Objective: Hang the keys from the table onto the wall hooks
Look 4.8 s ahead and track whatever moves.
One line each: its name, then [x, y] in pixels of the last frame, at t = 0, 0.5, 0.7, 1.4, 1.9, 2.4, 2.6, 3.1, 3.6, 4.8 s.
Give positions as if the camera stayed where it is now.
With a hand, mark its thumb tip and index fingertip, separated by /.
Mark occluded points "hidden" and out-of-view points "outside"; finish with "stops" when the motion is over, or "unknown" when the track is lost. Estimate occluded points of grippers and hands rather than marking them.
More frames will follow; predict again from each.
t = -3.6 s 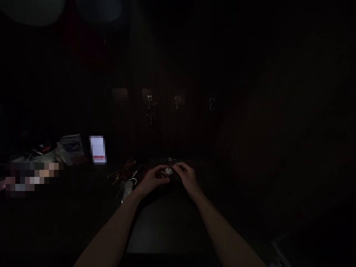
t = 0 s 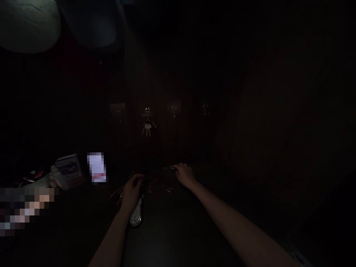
small ring of silver keys: [172, 168] [171, 174] [172, 179] [166, 180] [162, 179] [166, 179] [162, 179] [161, 181] [159, 180] [165, 180]
left hand: [142, 179]/[145, 177] [143, 180]/[146, 178] [142, 179]/[144, 175] [162, 189]/[163, 178] [156, 183]/[157, 180] [155, 184]/[159, 183] [157, 184]/[161, 180] [158, 184]/[159, 182] [155, 185]/[159, 181] [150, 177]/[153, 179]
right hand: [178, 171]/[171, 167] [176, 175]/[174, 174] [176, 178]/[174, 179] [167, 177]/[165, 177] [165, 178]/[166, 171] [168, 173]/[170, 169] [165, 176]/[167, 172] [161, 178]/[162, 179] [160, 181]/[159, 179] [166, 172]/[165, 174]

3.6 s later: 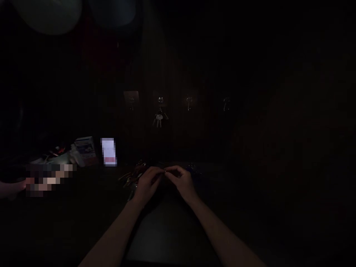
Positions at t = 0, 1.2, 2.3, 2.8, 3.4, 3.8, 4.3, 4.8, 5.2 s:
small ring of silver keys: [165, 172] [171, 173] [160, 115] [161, 118] stops
left hand: [160, 176]/[164, 173] [156, 167]/[158, 170] [151, 167]/[153, 168] [152, 168]/[154, 169] [149, 167]/[151, 168] [147, 166]/[149, 167] [147, 165]/[147, 166] [144, 164]/[145, 166] [163, 177]/[163, 176]
right hand: [166, 173]/[165, 171] [172, 165]/[172, 167] [162, 107]/[161, 109] [163, 113]/[163, 112] [181, 149]/[180, 147] [188, 167]/[186, 166] [208, 165]/[204, 162] [208, 169]/[202, 165] [201, 173]/[195, 168]

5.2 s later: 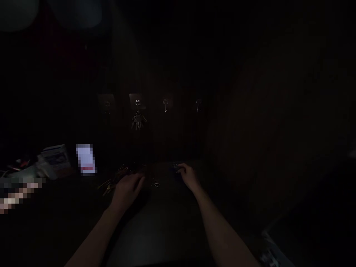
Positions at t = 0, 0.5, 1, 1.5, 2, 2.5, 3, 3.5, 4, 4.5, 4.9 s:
blue key fob on a ring: hidden hidden hidden hidden [170, 181] [168, 176] [164, 178] [162, 175] [160, 173] [166, 166] [169, 121]
keys with dark blue strap: [176, 171] [176, 173] [174, 173] [174, 177] hidden hidden hidden hidden hidden hidden [175, 180]
left hand: [142, 179]/[143, 178] [155, 172]/[158, 169] [151, 174]/[155, 169] [155, 177]/[159, 171] [159, 182]/[165, 175] [161, 182]/[163, 178] [160, 180]/[163, 178] [160, 178]/[162, 178] [158, 173]/[159, 173] [150, 168]/[153, 169] [152, 169]/[153, 171]
right hand: [181, 170]/[176, 167] [182, 165]/[177, 164] [179, 164]/[173, 161] [178, 170]/[173, 166] [175, 174]/[172, 174] [175, 174]/[168, 170] [169, 177]/[167, 177] [165, 175]/[163, 175] [163, 173]/[161, 175] [167, 157]/[168, 161] [170, 116]/[171, 119]

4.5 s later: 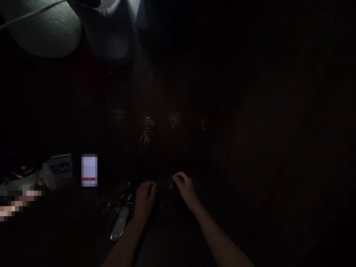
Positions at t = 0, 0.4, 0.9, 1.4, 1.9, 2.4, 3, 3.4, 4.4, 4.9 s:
blue key fob on a ring: [172, 184] [177, 139] [175, 135] [174, 133] [173, 137] stops
blue key fob with metal clasp: hidden hidden hidden hidden hidden [182, 202] [182, 202] [182, 202] [173, 192] [171, 189]
left hand: [154, 185]/[157, 186] [156, 186]/[157, 188] [156, 186]/[158, 188] [156, 186]/[158, 188] [156, 186]/[158, 187] [156, 186]/[158, 188] [159, 190]/[162, 191] [160, 191]/[163, 192] [164, 192]/[167, 186] [170, 194]/[172, 186]
right hand: [173, 175]/[174, 179] [179, 134]/[179, 136] [175, 130]/[176, 132] [176, 127]/[177, 129] [174, 131]/[175, 134] [177, 155]/[176, 154] [193, 186]/[189, 185] [188, 191]/[187, 191] [176, 185]/[177, 186] [179, 182]/[180, 181]

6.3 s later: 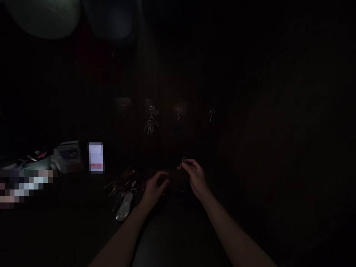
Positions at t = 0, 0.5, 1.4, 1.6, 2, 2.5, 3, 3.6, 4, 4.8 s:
blue key fob with metal clasp: [183, 170] [183, 141] [178, 133] [176, 134] [177, 132] stops
keys with dark blue strap: [188, 194] [188, 194] [188, 194] [188, 194] [188, 194] [188, 194] [186, 193] [205, 190] [212, 192] [219, 198]
reddish-brown key fob bunch: hidden hidden hidden hidden hidden hidden [160, 184] [156, 184] [171, 193] [172, 197]
left hand: [168, 180]/[169, 175] [162, 176]/[162, 168] [162, 176]/[161, 169] [162, 176]/[162, 170] [162, 177]/[162, 171] [164, 180]/[165, 174] [158, 178]/[161, 172] [151, 181]/[157, 176] [169, 194]/[176, 188] [161, 186]/[163, 181]
right hand: [183, 163]/[184, 161] [182, 134]/[184, 133] [178, 126]/[181, 129] [177, 133]/[180, 134] [183, 157]/[184, 155] [191, 175]/[191, 174] [186, 189]/[185, 190] [203, 178]/[205, 181] [207, 180]/[204, 176] [185, 183]/[180, 183]

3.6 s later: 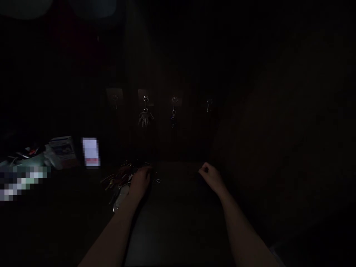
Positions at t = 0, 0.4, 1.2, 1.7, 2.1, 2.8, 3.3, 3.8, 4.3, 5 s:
keys with dark blue strap: [200, 180] [209, 182] [215, 188] stops
reddish-brown key fob bunch: [153, 177] [168, 185] [169, 189] stops
white oblong key fob: [121, 199] [121, 199] [121, 199] [117, 198] [113, 200] stops
round white key tags: hidden hidden hidden hidden [150, 187] [141, 212] stops
left hand: [148, 173]/[154, 169] [166, 186]/[173, 180] [158, 178]/[160, 173] [149, 175]/[155, 168] [144, 178]/[150, 172] [148, 174]/[153, 169] [160, 182]/[162, 178] [148, 176]/[149, 172] [159, 181]/[163, 179] [160, 172]/[160, 170]
right hand: [200, 169]/[202, 172] [203, 171]/[201, 167] [182, 175]/[176, 175] [181, 175]/[176, 175] [181, 176]/[175, 176] [181, 176]/[175, 176] [182, 177]/[176, 176] [175, 182]/[176, 179] [180, 179]/[175, 173] [181, 173]/[177, 171]

